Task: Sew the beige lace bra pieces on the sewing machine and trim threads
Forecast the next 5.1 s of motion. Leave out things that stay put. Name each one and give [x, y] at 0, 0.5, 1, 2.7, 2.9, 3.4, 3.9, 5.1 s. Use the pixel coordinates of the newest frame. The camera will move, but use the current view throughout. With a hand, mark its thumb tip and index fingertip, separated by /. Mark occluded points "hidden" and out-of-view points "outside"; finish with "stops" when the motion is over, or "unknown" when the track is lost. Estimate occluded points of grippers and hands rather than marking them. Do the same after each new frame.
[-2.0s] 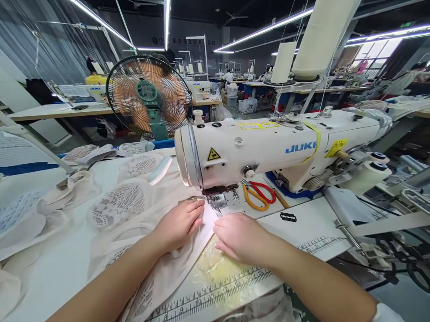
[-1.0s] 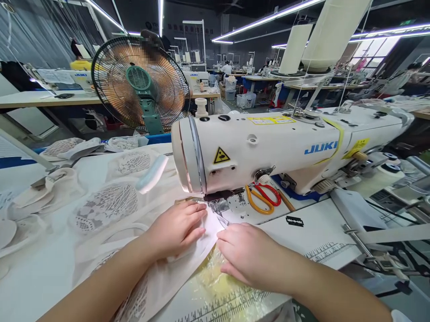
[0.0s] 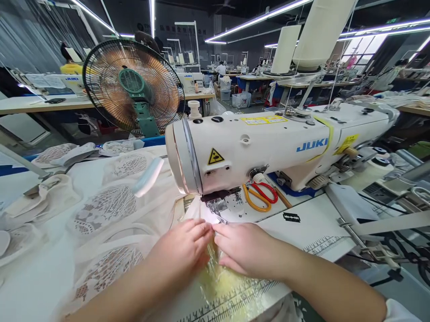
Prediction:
beige lace bra: [114, 237] [111, 232] [115, 174] stops
beige lace bra: hidden hidden hidden [80, 315] [69, 320] [97, 290] [96, 284] [102, 261]
left hand: [206, 248]/[213, 236] [196, 227]/[208, 220] [151, 296]/[147, 310] outside/[13, 280] [100, 295]/[126, 274] [205, 242]/[206, 223] [205, 235]/[208, 218] [199, 228]/[204, 222]
right hand: [219, 264]/[221, 249] [217, 265]/[217, 244] outside [214, 239]/[213, 244] [215, 237]/[213, 241] [229, 259]/[221, 252] [228, 261]/[220, 256] [219, 263]/[212, 250]

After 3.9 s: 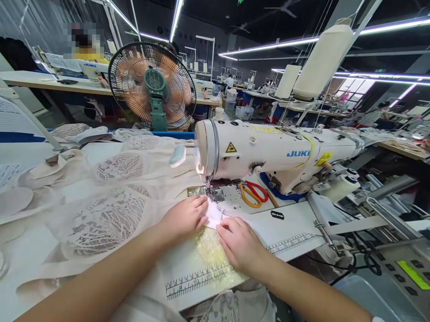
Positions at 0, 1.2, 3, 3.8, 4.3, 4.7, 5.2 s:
beige lace bra: [114, 237] [124, 218] [122, 227] [124, 217] [125, 220] [125, 216] [126, 214]
left hand: [205, 216]/[208, 204] [201, 208]/[205, 206] [132, 192]/[133, 197] [199, 212]/[204, 206] [204, 213]/[207, 204] [205, 218]/[208, 206] [205, 214]/[207, 203]
right hand: [223, 238]/[216, 234] [215, 238]/[209, 228] [212, 217]/[210, 214] [187, 244]/[192, 228] [206, 246]/[201, 225] [207, 248]/[204, 238] [209, 240]/[206, 232]

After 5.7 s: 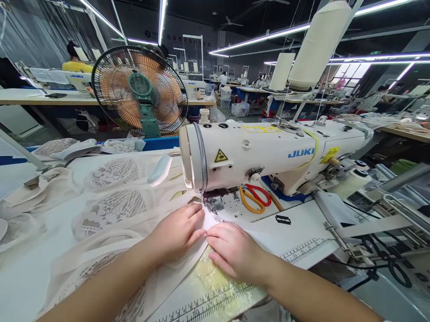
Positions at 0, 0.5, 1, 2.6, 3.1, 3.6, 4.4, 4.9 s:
beige lace bra: [109, 241] [110, 239] [112, 233] [125, 172] stops
beige lace bra: hidden hidden hidden outside outside [109, 314] [103, 267] [103, 265]
left hand: [203, 228]/[204, 215] [203, 226]/[204, 213] [203, 237]/[209, 228] outside/[156, 301] unknown
right hand: [211, 254]/[207, 248] [211, 253]/[206, 247] [212, 247]/[209, 240] outside outside [216, 246]/[212, 251] [215, 262]/[207, 256] [216, 265]/[207, 252]

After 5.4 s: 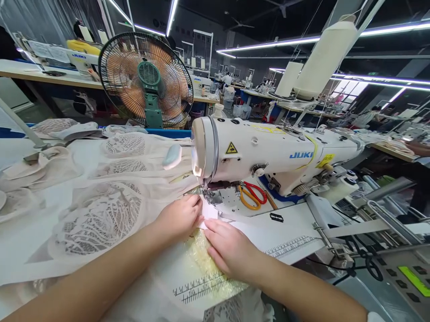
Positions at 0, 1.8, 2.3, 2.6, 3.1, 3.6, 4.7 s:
beige lace bra: [104, 240] [112, 233] [109, 252] [98, 271] [113, 227] [119, 221] [115, 214]
left hand: [200, 214]/[200, 209] [181, 203]/[189, 201] [62, 265]/[98, 246] unknown
right hand: [208, 249]/[202, 235] outside [195, 319]/[191, 321] [226, 266]/[229, 271] [204, 243]/[202, 235] [183, 256]/[183, 224] [208, 251]/[206, 227]

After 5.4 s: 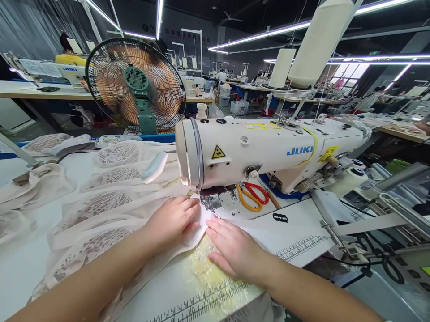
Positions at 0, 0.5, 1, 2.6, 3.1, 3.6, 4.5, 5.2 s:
beige lace bra: [104, 228] [105, 226] [103, 221] [117, 179] stops
beige lace bra: hidden hidden hidden outside outside [94, 279] [93, 270] [91, 270]
left hand: [197, 222]/[200, 214] [194, 228]/[206, 225] [193, 209]/[200, 208] unknown
right hand: [207, 257]/[203, 233] [208, 256]/[204, 235] [209, 255]/[205, 236] [253, 314]/[243, 305] outside [207, 232]/[203, 237] [214, 264]/[208, 245] [217, 250]/[211, 242]

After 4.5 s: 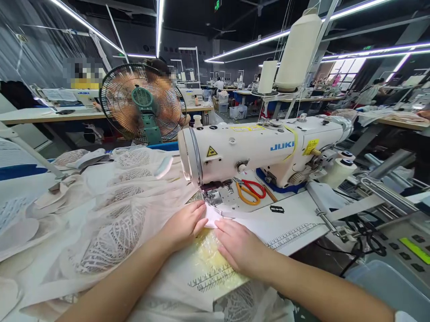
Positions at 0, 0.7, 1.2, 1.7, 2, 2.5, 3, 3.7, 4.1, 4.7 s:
beige lace bra: [121, 252] [119, 253] [118, 243] [118, 244] [120, 247] [120, 247] [119, 244] [121, 240] [121, 242] [109, 246]
left hand: [206, 219]/[208, 209] [200, 223]/[206, 211] [200, 226]/[204, 219] unknown
right hand: [218, 249]/[212, 234] [219, 238]/[215, 231] [211, 231]/[208, 235] [212, 230]/[207, 233] [213, 230]/[207, 232] [211, 229]/[205, 232] [209, 233]/[199, 230] [212, 234]/[203, 234] [212, 234]/[203, 235] outside/[150, 311]

